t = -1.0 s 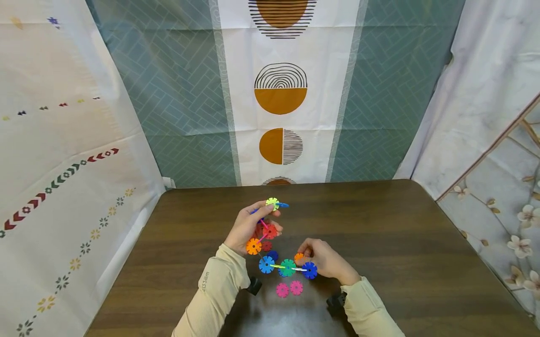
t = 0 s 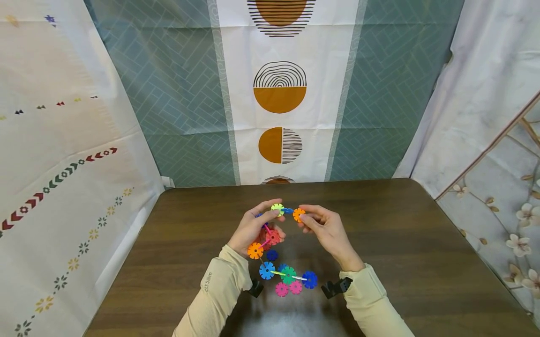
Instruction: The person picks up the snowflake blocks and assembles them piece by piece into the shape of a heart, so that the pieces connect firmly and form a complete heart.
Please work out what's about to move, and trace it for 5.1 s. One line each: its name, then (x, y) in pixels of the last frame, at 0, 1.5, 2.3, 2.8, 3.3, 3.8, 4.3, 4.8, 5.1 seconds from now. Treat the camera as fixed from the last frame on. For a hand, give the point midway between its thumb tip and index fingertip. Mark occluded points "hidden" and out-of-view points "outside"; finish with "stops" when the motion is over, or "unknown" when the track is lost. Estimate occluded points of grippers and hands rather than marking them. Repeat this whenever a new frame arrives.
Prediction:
multicolored snowflake block assembly: (273, 238) (273, 239) (274, 241) (277, 234) (277, 226) (263, 229) (260, 226) (255, 222) (253, 223)
orange snowflake block: (299, 215) (299, 216) (298, 217) (302, 215) (302, 215) (292, 220) (288, 214) (284, 211) (282, 211)
left hand: (277, 205) (280, 207) (282, 210) (273, 202) (275, 209) (292, 215) (286, 209) (280, 205) (279, 205)
right hand: (297, 213) (298, 213) (296, 213) (301, 211) (302, 212) (293, 219) (292, 221) (287, 278) (290, 281)

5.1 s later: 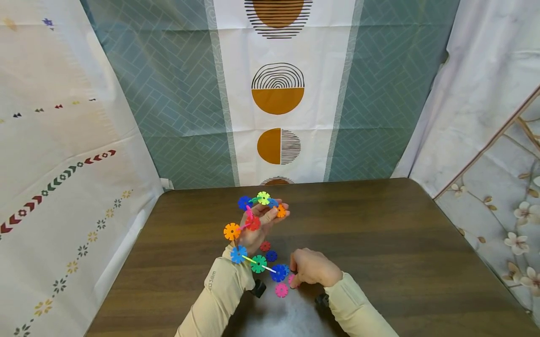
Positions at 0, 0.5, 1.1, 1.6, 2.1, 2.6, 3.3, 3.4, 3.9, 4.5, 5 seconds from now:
multicolored snowflake block assembly: (252, 224) (251, 222) (251, 223) (253, 223) (254, 226) (256, 224) (264, 233) (261, 228) (242, 218) stops
orange snowflake block: (281, 212) (280, 211) (280, 211) (282, 212) (283, 213) (286, 211) (285, 214) (284, 212) (267, 203) stops
pink snowflake block: (292, 279) (297, 273) (292, 224) (291, 219) (291, 218) (293, 215) (291, 219) (291, 219) (276, 209) stops
light blue snowflake block: (284, 270) (284, 270) (284, 270) (284, 270) (284, 270) (284, 270) (284, 270) (284, 270) (284, 270) (283, 264) (285, 236)
left hand: (277, 206) (276, 205) (276, 205) (279, 206) (280, 209) (281, 209) (283, 217) (282, 216) (271, 210) stops
right hand: (290, 282) (295, 275) (286, 229) (285, 225) (285, 225) (288, 221) (284, 224) (284, 224) (281, 243) (278, 267) (281, 236)

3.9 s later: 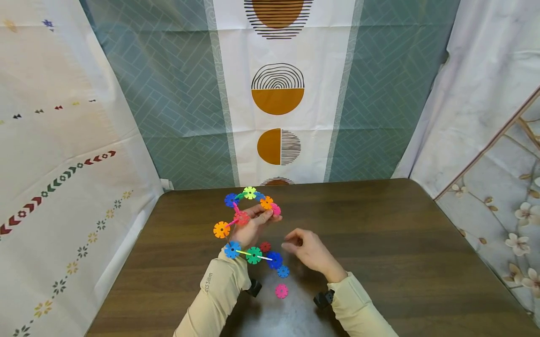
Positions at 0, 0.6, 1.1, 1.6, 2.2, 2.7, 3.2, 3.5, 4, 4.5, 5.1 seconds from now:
orange snowflake block: (267, 203) (266, 203) (264, 203) (266, 205) (271, 207) (271, 209) (272, 210) (278, 206) (272, 208) (265, 206) (261, 206)
light blue snowflake block: (283, 271) (283, 265) (285, 237) (285, 221) (286, 222) (286, 223) (288, 222) (290, 220) (286, 222) (282, 218) (278, 216)
left hand: (271, 211) (271, 211) (271, 211) (274, 212) (278, 214) (279, 217) (280, 218) (283, 218) (286, 220) (280, 216) (277, 216)
right hand: (281, 244) (278, 268) (281, 237) (284, 221) (284, 220) (284, 221) (286, 219) (289, 219) (286, 223) (288, 226) (274, 288)

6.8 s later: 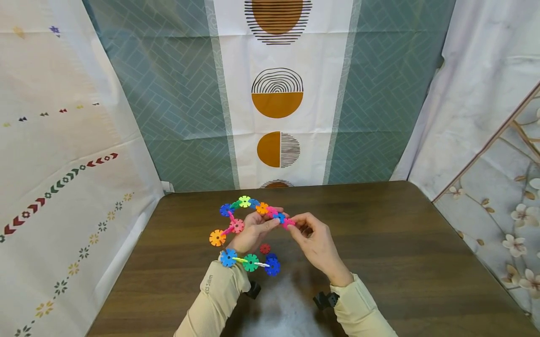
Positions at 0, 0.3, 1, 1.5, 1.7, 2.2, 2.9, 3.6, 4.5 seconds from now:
multicolored snowflake block assembly: (237, 226) (237, 226) (240, 227) (245, 216) (247, 212) (247, 215) (230, 212) stops
orange snowflake block: (262, 209) (262, 209) (265, 207) (272, 201) (274, 199) (273, 201) (254, 196) stops
pink snowflake block: (273, 213) (272, 212) (275, 211) (280, 209) (281, 208) (279, 209) (262, 203) stops
light blue snowflake block: (281, 218) (281, 218) (283, 218) (285, 217) (285, 216) (281, 218) (266, 211) stops
pink snowflake block: (289, 223) (289, 222) (291, 220) (291, 223) (291, 223) (286, 224) (272, 218) stops
dark blue snowflake block: (271, 258) (271, 258) (271, 258) (271, 258) (271, 258) (271, 258) (272, 258) (273, 257) (280, 230)
left hand: (279, 216) (279, 214) (283, 215) (284, 226) (284, 226) (277, 221) (265, 218) stops
right hand: (287, 227) (287, 226) (288, 224) (288, 227) (288, 228) (282, 229) (269, 259) (270, 260) (279, 231)

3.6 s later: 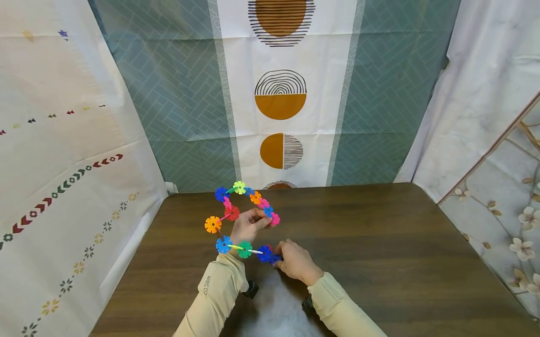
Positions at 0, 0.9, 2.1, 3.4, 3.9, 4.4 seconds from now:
multicolored snowflake block assembly: (232, 213) (233, 217) (239, 224) (252, 191) stops
orange snowflake block: (256, 198) (257, 199) (262, 203) (283, 187) (288, 194) (287, 191)
pink snowflake block: (264, 204) (265, 206) (270, 208) (288, 197) stops
light blue snowflake block: (268, 212) (270, 212) (276, 215) (291, 203) stops
pink snowflake block: (274, 220) (276, 221) (283, 221) (293, 212) (291, 217) (289, 214)
dark blue snowflake block: (276, 258) (283, 231) (285, 228) (293, 220) (288, 221) (285, 218)
left hand: (267, 219) (269, 220) (276, 221) (255, 219) (255, 215) (254, 213)
right hand: (272, 261) (281, 232) (282, 230) (291, 223) (286, 223) (280, 227)

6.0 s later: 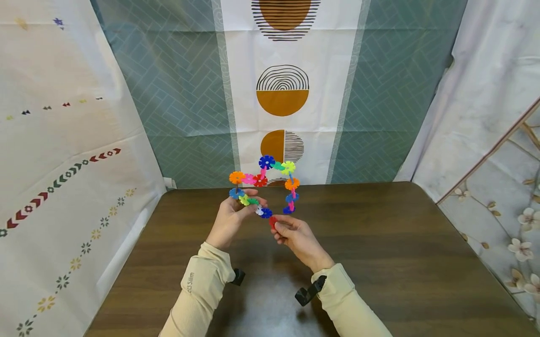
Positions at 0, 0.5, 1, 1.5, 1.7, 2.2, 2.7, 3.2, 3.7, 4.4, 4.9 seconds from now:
multicolored snowflake block assembly: (261, 181) (264, 183) (274, 186) (276, 189) (273, 187) (280, 188) (264, 179) (237, 181) (262, 183) (262, 169) (261, 171)
orange snowflake block: (292, 184) (296, 189) (305, 195) (308, 197) (306, 195) (313, 197) (296, 184) (269, 186) (295, 190) (290, 167) (293, 172)
pink snowflake block: (294, 194) (297, 198) (305, 202) (308, 204) (308, 202) (314, 205) (298, 193) (271, 195) (296, 201) (292, 178) (297, 181)
light blue snowflake block: (292, 198) (294, 203) (303, 207) (307, 209) (307, 207) (313, 211) (295, 197) (269, 200) (293, 207) (289, 183) (295, 187)
pink snowflake block: (291, 206) (292, 209) (301, 213) (305, 215) (306, 215) (312, 219) (294, 205) (268, 208) (293, 215) (290, 190) (295, 196)
dark blue snowflake block: (288, 211) (289, 213) (297, 217) (301, 218) (302, 217) (308, 222) (291, 209) (264, 211) (289, 219) stops
red snowflake block: (273, 223) (273, 222) (277, 225) (281, 226) (283, 226) (290, 225) (273, 214) (248, 217) (269, 223) (278, 213) (278, 215)
left hand: (254, 199) (258, 201) (265, 204) (269, 207) (270, 206) (276, 204) (258, 197) (233, 198) (254, 201) (259, 196) (257, 195)
right hand: (271, 222) (271, 221) (275, 221) (278, 222) (280, 221) (286, 218) (319, 221) (340, 228) (283, 219) (283, 220) (282, 223)

